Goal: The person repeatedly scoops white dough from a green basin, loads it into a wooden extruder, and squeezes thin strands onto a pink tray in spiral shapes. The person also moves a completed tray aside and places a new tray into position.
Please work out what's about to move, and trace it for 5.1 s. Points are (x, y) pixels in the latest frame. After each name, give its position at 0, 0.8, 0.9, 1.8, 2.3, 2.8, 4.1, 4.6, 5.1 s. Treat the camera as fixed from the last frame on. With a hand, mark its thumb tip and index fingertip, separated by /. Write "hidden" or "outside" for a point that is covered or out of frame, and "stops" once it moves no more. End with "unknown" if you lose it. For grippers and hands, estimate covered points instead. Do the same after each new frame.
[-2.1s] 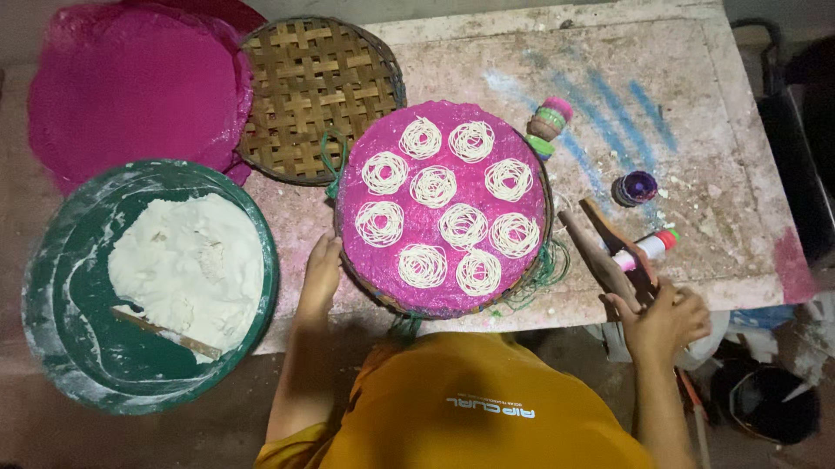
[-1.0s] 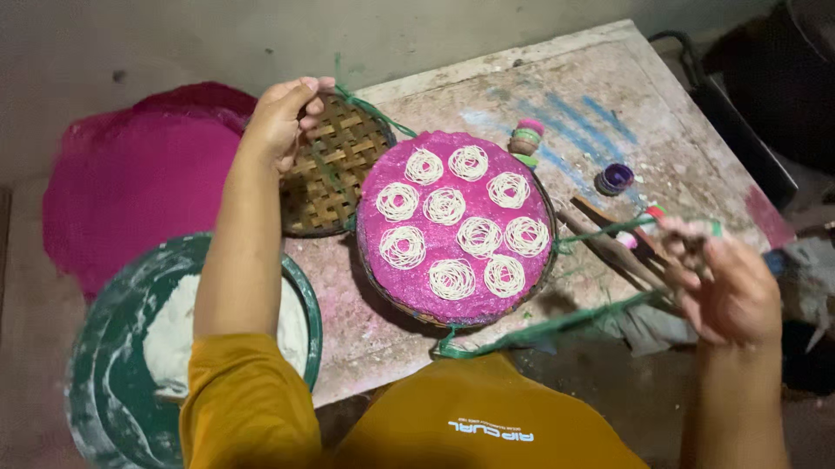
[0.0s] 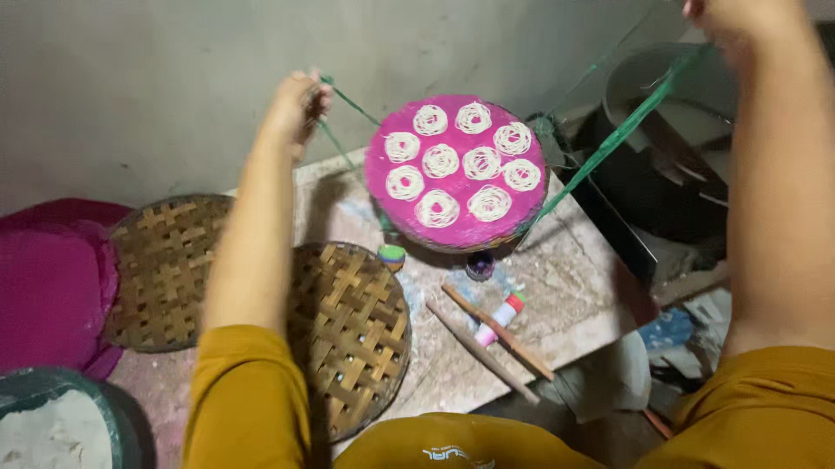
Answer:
pink-lined tray with green string handles: (457, 172) (485, 181) stops
small purple cup: (480, 264) (480, 264) (480, 264) (438, 221) (458, 127) (445, 126) (566, 169) stops
small blue-violet cup: hidden hidden hidden hidden hidden (436, 144) (430, 173) (447, 130) (452, 135)
left hand: (323, 55)/(320, 65) (316, 181)/(299, 169) (327, 189)/(313, 172) (298, 280)/(292, 261) (290, 285)/(282, 266) (296, 283)/(290, 265) (319, 262)/(313, 249) (312, 258)/(305, 246) (217, 275)/(201, 265)
right hand: outside (674, 232)/(691, 217) (563, 261)/(578, 232) (433, 232)/(436, 202) (440, 131)/(456, 105) (427, 127)/(444, 102) (421, 170)/(436, 151) (441, 131)/(448, 121) (431, 139)/(431, 117)

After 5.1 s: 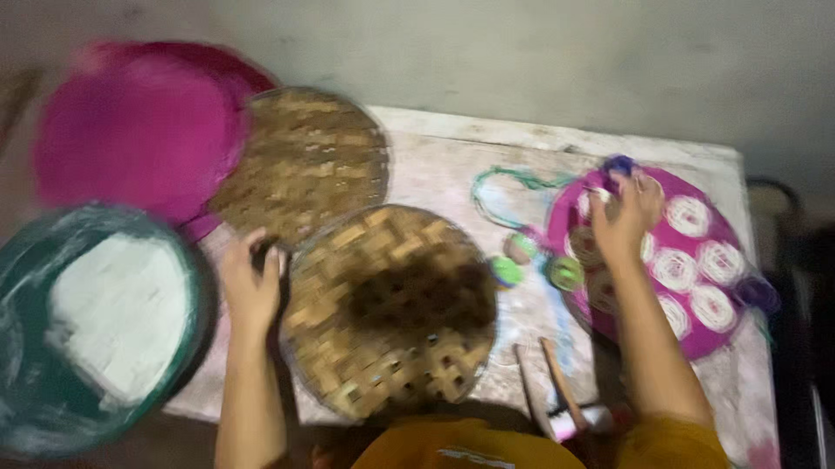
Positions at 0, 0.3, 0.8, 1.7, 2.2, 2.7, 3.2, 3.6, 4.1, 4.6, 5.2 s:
round woven bamboo tray: (389, 313) (389, 313) (389, 313) (389, 313) (389, 313) (389, 313) (373, 333) (333, 362) stops
round pink mesh liner: (137, 133) (137, 133) (77, 167) (319, 309) (362, 349) (349, 351) (361, 351) (353, 351) stops
wooden dough extruder: (558, 410) (558, 410) (558, 410) (653, 440) (621, 393) (518, 350) (572, 353) (574, 362) (439, 329) (542, 308) (453, 336)
left hand: (273, 251)/(264, 231) (208, 198)/(194, 182) (180, 192)/(163, 184) (360, 378)/(380, 368) (388, 456)/(397, 406) (297, 370)/(270, 344) (302, 372)/(282, 324) (297, 353)/(282, 328) (204, 325)/(282, 294) (381, 362)/(369, 320) (247, 309)/(315, 276)
right hand: (591, 197)/(609, 171) (469, 315)/(466, 288) outside/(530, 459) outside outside/(528, 445) outside/(420, 448) outside/(467, 433) outside/(476, 433) (406, 426)/(392, 438) (447, 460)/(428, 414) (407, 421)/(405, 446)

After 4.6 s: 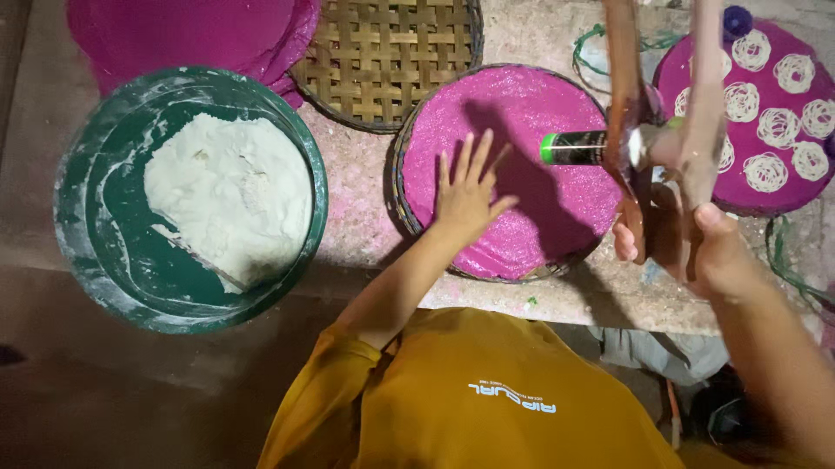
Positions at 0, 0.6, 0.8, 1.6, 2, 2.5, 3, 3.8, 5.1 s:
wooden dough extruder: (659, 146) (549, 196) (531, 210) (516, 198) (531, 181) (543, 168) (469, 149) (480, 124) (441, 111)
left hand: (513, 202)/(494, 165) (416, 127)/(469, 98) (385, 137)/(447, 141) (396, 132)/(428, 147) (422, 116)/(459, 122) (466, 199)/(460, 169) (329, 91)/(373, 110) (351, 75)/(384, 97) (399, 173)/(400, 131)
right hand: (706, 202)/(625, 204) (589, 221)/(565, 259) (583, 228)/(569, 271) (553, 226)/(567, 256) (572, 210)/(579, 234) (579, 198)/(582, 219) (511, 169)/(510, 179) (513, 139)/(528, 147) (490, 171)/(502, 150)

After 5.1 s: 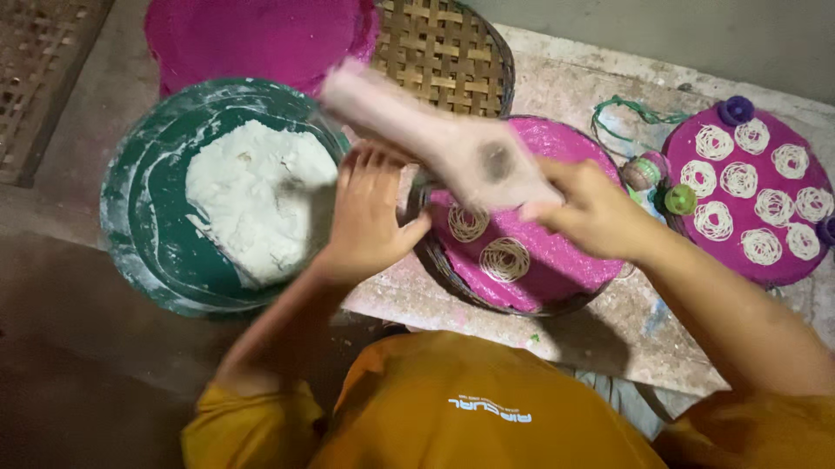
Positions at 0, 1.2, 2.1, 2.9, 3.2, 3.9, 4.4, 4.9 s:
wooden dough extruder: (476, 159) (166, 195) (115, 212) (115, 228) (107, 227) (189, 212) (191, 208) (198, 214)
flat wooden spatula: (219, 248) (219, 248) (219, 248) (202, 180) (222, 180) (277, 180) (236, 186) (216, 212)
left hand: (429, 207)/(436, 170) (180, 234)/(185, 222) (134, 201)/(97, 190) (134, 205)/(109, 199) (126, 200)/(96, 197) (216, 207)/(178, 172) (222, 219)/(213, 195) (234, 213)/(215, 186)
right hand: (516, 217)/(526, 200) (167, 120)/(142, 81) (145, 207)/(82, 201) (193, 173)/(202, 171) (236, 211)/(244, 208) (276, 163)/(281, 174) (265, 166)/(249, 160) (198, 208)/(188, 198)

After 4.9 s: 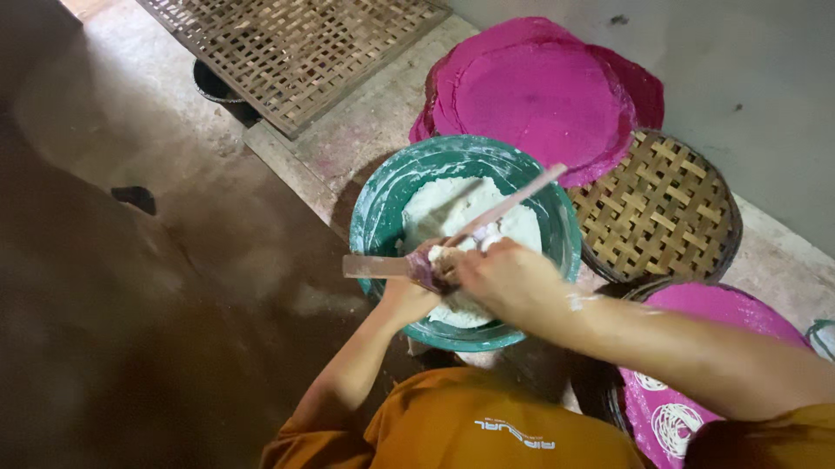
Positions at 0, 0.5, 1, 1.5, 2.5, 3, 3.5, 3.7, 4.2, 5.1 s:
round woven bamboo tray: (718, 382) (718, 382) (718, 382) (718, 382) (718, 382) (718, 382) (718, 382) (699, 422) (727, 439) (777, 448)
round pink mesh liner: (724, 378) (724, 378) (724, 378) (724, 378) (724, 378) (724, 378) (724, 378) (721, 431) (743, 444) (784, 448)
wooden dough extruder: (431, 261) (422, 247) (408, 212) (412, 208) (510, 290) outside outside outside outside (746, 416)
flat wooden spatula: (446, 267) (447, 259) (448, 252) (487, 233) (468, 281) stops
left hand: (459, 275)/(456, 246) (452, 262)/(450, 228) (432, 217)/(417, 188) (423, 217)/(417, 194) (486, 337)/(504, 326) outside outside/(810, 450) (680, 331)/(666, 309) (631, 397)/(603, 344) (672, 286)/(689, 302)
right hand: (473, 277)/(469, 265) (464, 266)/(465, 256) (471, 272)/(459, 245) (501, 252)/(491, 229) (622, 282)/(605, 199) outside outside outside outside (786, 464)/outside

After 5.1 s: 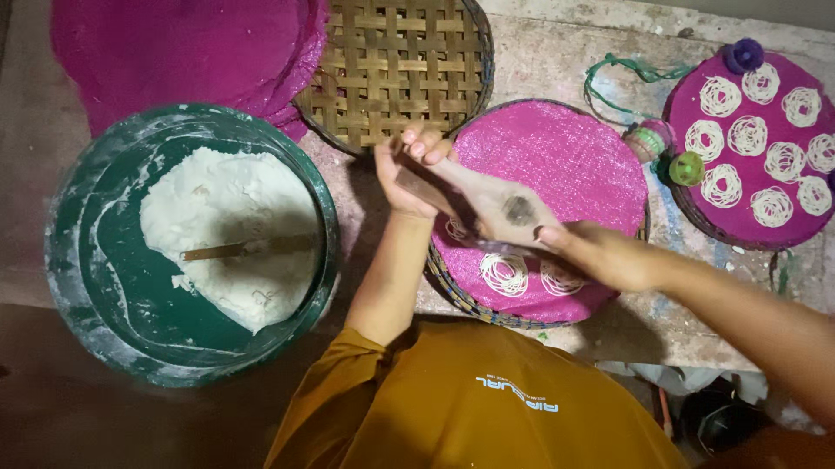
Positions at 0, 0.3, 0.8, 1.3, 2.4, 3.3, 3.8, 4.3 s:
wooden dough extruder: (502, 212) (492, 195) (507, 185) (519, 171) (508, 118) (519, 120) (542, 115) (542, 106)
left hand: (385, 137)/(406, 143) (376, 111)/(393, 121) (403, 103)/(431, 104) (436, 193)/(443, 171) (395, 54)/(415, 66) (441, 95)/(481, 125) (458, 93)/(472, 98) (446, 3)/(474, 36)
right hand: (543, 231)/(546, 260) (532, 219)/(541, 247) (549, 211)/(560, 240) (557, 203)/(552, 220) (542, 140)/(562, 171) (558, 146)/(568, 177) (585, 148)/(575, 183) (569, 130)/(572, 147)

